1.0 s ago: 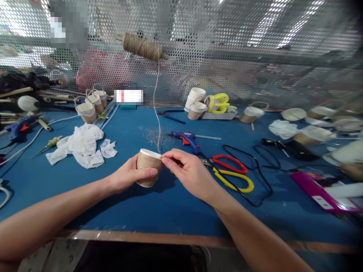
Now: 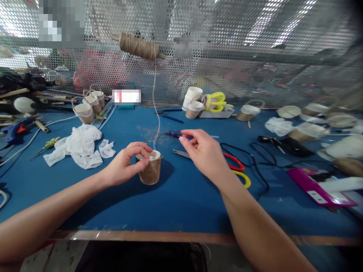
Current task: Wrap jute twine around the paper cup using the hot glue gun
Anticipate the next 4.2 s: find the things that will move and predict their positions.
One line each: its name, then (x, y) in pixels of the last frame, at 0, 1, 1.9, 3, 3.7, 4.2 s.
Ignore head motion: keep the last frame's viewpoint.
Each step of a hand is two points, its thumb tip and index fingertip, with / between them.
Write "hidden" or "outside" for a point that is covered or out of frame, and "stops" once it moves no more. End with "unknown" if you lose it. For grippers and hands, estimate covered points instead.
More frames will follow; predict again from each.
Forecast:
blue hot glue gun: (181, 135) (187, 146) (182, 159) (184, 160) (185, 157) (186, 157)
left hand: (147, 160)/(146, 164) (141, 153)/(139, 157) (143, 153)/(141, 159) stops
right hand: (180, 139)/(179, 135) (180, 157)/(177, 160) (175, 169)/(176, 174) (177, 170)/(181, 178) (180, 167)/(179, 174) (178, 165)/(183, 175)

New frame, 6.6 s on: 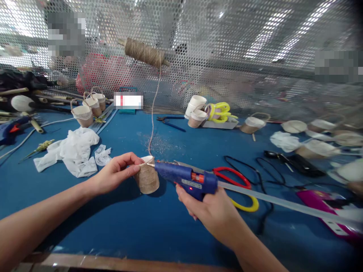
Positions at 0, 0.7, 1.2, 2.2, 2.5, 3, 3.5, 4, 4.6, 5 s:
blue hot glue gun: (188, 178) (191, 173) (190, 172) (190, 173) (189, 171) (190, 177) (190, 173) (192, 161) (182, 138) (185, 146)
left hand: (141, 166)/(140, 170) (140, 167)/(139, 170) (140, 166)/(139, 171) (141, 166)/(139, 171) (141, 166)/(139, 171) (142, 166)/(139, 170) (142, 166)/(139, 170) (139, 162)/(136, 166) (136, 166)/(137, 170) (135, 170)/(135, 175)
right hand: (178, 187)/(179, 194) (180, 182)/(185, 190) (180, 181)/(184, 188) (180, 182)/(183, 190) (180, 179)/(185, 187) (179, 185)/(181, 193) (179, 182)/(183, 190) (182, 170)/(186, 180) (179, 141)/(180, 140) (172, 144)/(171, 143)

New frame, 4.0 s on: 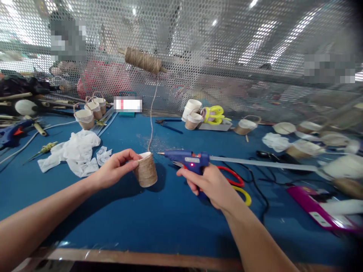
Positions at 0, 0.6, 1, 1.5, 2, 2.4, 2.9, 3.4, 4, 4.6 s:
twine-wrapped paper cup: (146, 170) (143, 171) (143, 177) (141, 182) (141, 192) (141, 197) (149, 189) (152, 174) (147, 174) (147, 173)
blue hot glue gun: (188, 160) (179, 140) (182, 147) stops
jute twine strand: (151, 113) (151, 113) (151, 113) (154, 118) (158, 121) (160, 122) (158, 121) (156, 116) stops
left hand: (140, 161)/(137, 165) (138, 165)/(138, 169) (137, 168)/(137, 173) (138, 168)/(135, 172) (139, 173)/(135, 177) (138, 175)/(136, 179) (137, 161)/(141, 154) (126, 141)/(121, 156) (153, 185)/(153, 170) (156, 183)/(152, 169)
right hand: (180, 168)/(184, 178) (177, 143)/(178, 142) (171, 145)/(169, 145) (160, 164)/(164, 174) (161, 174)/(165, 182) (158, 175)/(161, 180) (164, 171)/(164, 179) (163, 167)/(163, 174) (160, 169)/(160, 176) (163, 170)/(160, 174)

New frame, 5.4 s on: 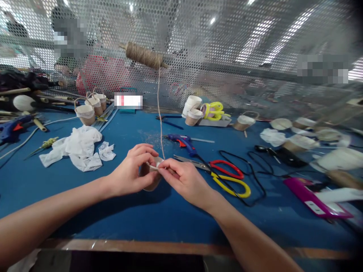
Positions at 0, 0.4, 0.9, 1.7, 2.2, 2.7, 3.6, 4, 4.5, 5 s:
twine-wrapped paper cup: (151, 175) (151, 175) (148, 169) (148, 169) (151, 163) stops
blue hot glue gun: (183, 141) (183, 141) (183, 141) (195, 145) (188, 160) (187, 166) (190, 166) (190, 164) (189, 165) (188, 167)
jute twine strand: (159, 114) (159, 114) (149, 109) stops
left hand: (156, 172)/(154, 171) (155, 171)/(153, 173) (148, 162)/(145, 165) (148, 160)/(140, 164) (149, 156)/(141, 161) stops
right hand: (159, 169)/(158, 173) (159, 170)/(155, 172) (186, 145)/(187, 143) (186, 151)/(183, 155) (177, 166)/(186, 180) (175, 172)/(183, 187) (178, 173)/(180, 182) (176, 170)/(188, 184) (177, 171)/(190, 190) (176, 178)/(185, 198)

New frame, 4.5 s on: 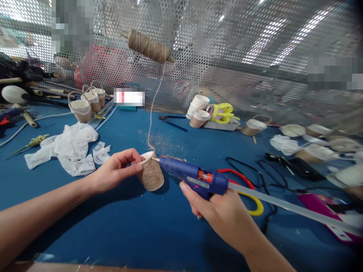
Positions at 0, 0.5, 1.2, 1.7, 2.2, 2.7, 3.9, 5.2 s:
right hand: (181, 183)/(196, 209) (180, 192)/(190, 217) (184, 190)/(180, 203) unknown

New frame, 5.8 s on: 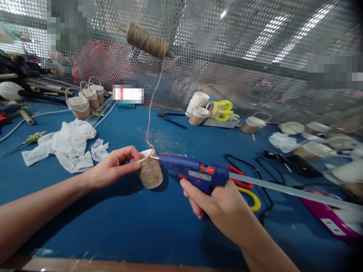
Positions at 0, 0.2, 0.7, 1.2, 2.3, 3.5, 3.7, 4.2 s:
twine-wrapped paper cup: (150, 169) (149, 169) (150, 169) (149, 169) (150, 170) (150, 168) (154, 174) (155, 189)
blue hot glue gun: (197, 172) (197, 168) (197, 168) (194, 175) (196, 167) (190, 140) (193, 143) (193, 143)
jute twine strand: (150, 104) (150, 104) (150, 104) (150, 104) (150, 104) (150, 104) (150, 104) (158, 107)
left hand: (143, 163)/(137, 166) (143, 163)/(136, 166) (143, 163)/(136, 166) (143, 163)/(136, 167) (144, 163)/(136, 166) (143, 165)/(136, 168) (145, 171)/(138, 176) (150, 176)/(141, 178)
right hand: (180, 179)/(191, 199) (181, 176)/(196, 200) (181, 177)/(193, 196) (178, 183)/(185, 196) (180, 174)/(186, 187) (190, 138)/(189, 138) (177, 137)/(172, 148) (172, 154)/(171, 156)

